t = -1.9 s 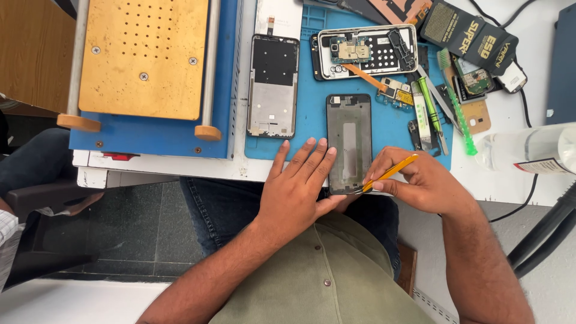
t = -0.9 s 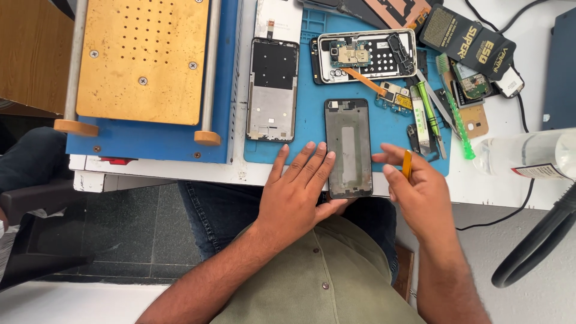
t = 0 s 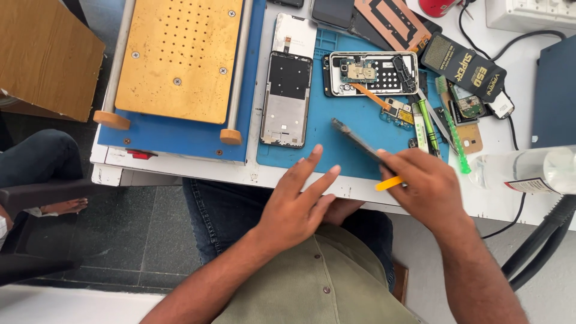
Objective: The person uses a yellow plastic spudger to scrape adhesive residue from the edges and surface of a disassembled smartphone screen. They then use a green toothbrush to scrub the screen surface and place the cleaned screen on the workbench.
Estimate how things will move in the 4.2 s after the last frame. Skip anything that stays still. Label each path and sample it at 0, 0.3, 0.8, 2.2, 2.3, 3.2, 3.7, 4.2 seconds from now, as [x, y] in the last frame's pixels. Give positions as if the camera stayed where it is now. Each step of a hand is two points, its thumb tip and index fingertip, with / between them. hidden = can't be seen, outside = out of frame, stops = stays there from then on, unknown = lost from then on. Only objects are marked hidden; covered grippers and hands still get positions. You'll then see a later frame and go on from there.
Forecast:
dark grey smartphone screen frame: [367, 149] [381, 160] [349, 161] [344, 158] stops
yellow tweezer-like spudger: [391, 183] [433, 165] [379, 145] [407, 189] [406, 189] [408, 185] stops
left hand: [334, 199]/[336, 170] [306, 246]/[289, 241] [249, 211]/[240, 186] [257, 214]/[250, 192] [261, 215]/[255, 195] [260, 220]/[238, 192] [234, 219]/[234, 198] [239, 225]/[226, 201]
right hand: [383, 170]/[381, 150] [408, 167]/[406, 150] [377, 152]/[365, 139] [389, 170]/[390, 164] [387, 169]/[388, 163] [388, 165]/[389, 160] stops

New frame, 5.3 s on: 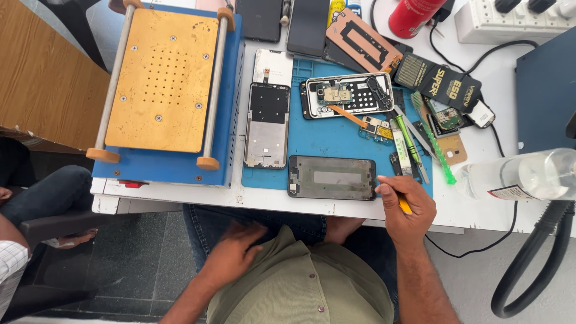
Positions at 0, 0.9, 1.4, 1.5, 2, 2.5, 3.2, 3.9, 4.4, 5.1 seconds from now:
yellow tweezer-like spudger: [402, 203] [408, 192] [407, 188] [408, 188] [404, 180] [347, 157] [335, 163] [337, 162] [342, 171] [414, 179]
left hand: [261, 250]/[265, 226] [335, 219]/[345, 194] [341, 208]/[353, 186] [342, 207]/[352, 186] [348, 209]/[353, 185] [357, 215]/[353, 185] [358, 219]/[348, 192] [358, 219]/[348, 191] [358, 219]/[346, 192] [358, 218]/[356, 189]
right hand: [382, 183]/[383, 178] [391, 185]/[394, 174] [395, 183]/[396, 170] [394, 181]/[395, 169] [390, 177]/[395, 166] [331, 163]/[332, 151] [320, 167]/[317, 156] [320, 165]/[318, 156] [327, 168]/[324, 163] [397, 175]/[399, 167]

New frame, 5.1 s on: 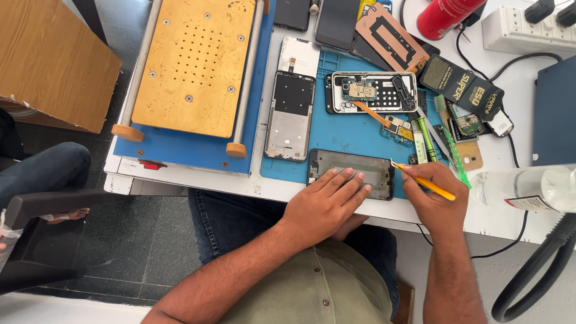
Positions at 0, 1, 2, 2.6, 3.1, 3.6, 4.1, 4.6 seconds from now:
dark grey smartphone screen frame: [351, 175] [352, 173] [349, 174] [349, 174] [348, 177] [343, 178] stops
yellow tweezer-like spudger: [424, 182] [346, 165] [349, 164] [351, 167] [425, 186] [440, 185] [472, 194] [401, 151]
green toothbrush: [453, 146] [453, 146] [453, 146] [453, 146] [453, 146] [453, 146] [453, 146] [445, 135]
left hand: [365, 216]/[365, 187] [362, 217]/[358, 190] [363, 217]/[356, 191] [362, 217]/[354, 189] [359, 216]/[362, 188] [342, 209]/[358, 191] [351, 222]/[357, 184] [341, 192]/[334, 165]
right hand: [406, 176]/[409, 169] [329, 167]/[329, 160] [335, 162]/[332, 158] [332, 163]/[336, 160] [399, 178]/[404, 175] [410, 178]/[414, 178] [444, 184]/[436, 197] [441, 147]/[443, 141]

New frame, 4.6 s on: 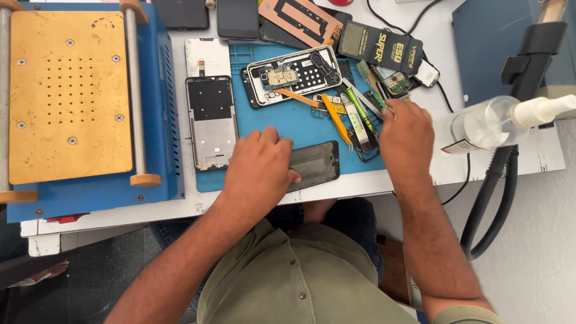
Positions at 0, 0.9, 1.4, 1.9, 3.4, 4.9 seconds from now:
dark grey smartphone screen frame: [293, 167] [304, 150] [302, 156] [303, 156] [271, 148] [300, 154]
green toothbrush: [378, 97] [342, 143] [332, 146] [319, 142] [320, 206] [350, 180]
left hand: [297, 180]/[283, 155] [269, 133]/[311, 124] [272, 144]/[315, 142] [258, 149]/[312, 135] [225, 152]/[282, 123] [254, 155]/[302, 122]
right hand: [383, 109]/[384, 102] [356, 155]/[347, 129] [350, 166]/[340, 138] [342, 165]/[327, 137] [350, 215]/[336, 201] [397, 196]/[356, 168]

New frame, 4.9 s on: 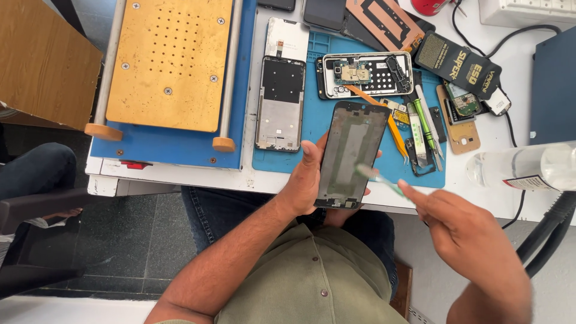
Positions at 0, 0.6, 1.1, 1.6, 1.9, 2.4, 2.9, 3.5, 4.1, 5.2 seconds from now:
dark grey smartphone screen frame: [352, 155] [353, 157] [354, 156] [355, 157] [354, 155] [353, 156] [354, 157] [351, 156] [353, 158] [339, 145]
green toothbrush: [401, 191] [401, 186] [413, 174] [404, 182] [409, 181] [416, 178] [405, 190] [396, 182] [400, 184] [361, 223]
left hand: [310, 145]/[356, 124] [316, 144]/[361, 126] [319, 141]/[359, 125] [319, 143]/[364, 128] [317, 139]/[363, 128] [318, 137]/[362, 127] [318, 137]/[365, 131] [316, 135]/[363, 131] [318, 139]/[362, 131] [291, 134]/[346, 121]
right hand: [437, 218]/[402, 181] [426, 211]/[400, 176] [426, 193]/[411, 167] [422, 202]/[403, 176] [424, 199]/[410, 175] [429, 195]/[413, 169] [421, 211]/[405, 183] [408, 201]/[397, 177] [412, 205]/[401, 177] [392, 249]/[362, 216]

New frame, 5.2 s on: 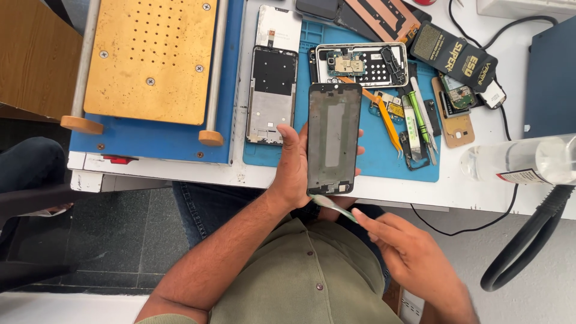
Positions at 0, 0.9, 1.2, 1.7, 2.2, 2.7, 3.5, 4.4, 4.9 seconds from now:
dark grey smartphone screen frame: [333, 139] [338, 143] [338, 144] [341, 147] [364, 165] [436, 150] [343, 146] [339, 143] [339, 143]
green toothbrush: [356, 218] [444, 123] [444, 133] stops
left hand: [284, 128]/[341, 114] [293, 126]/[348, 117] [294, 128]/[347, 119] [293, 129]/[349, 119] [310, 147]/[356, 117] [288, 242]/[275, 246] [251, 218]/[252, 201] [249, 219]/[249, 205] [249, 223]/[249, 209]
right hand: [387, 243]/[356, 211] [444, 150]/[442, 124] [438, 155]/[439, 139] [389, 191]/[388, 176] [369, 191]/[370, 173] [448, 174]/[450, 155] [361, 156]/[363, 123] [359, 167]/[375, 141] [394, 148]/[392, 135]

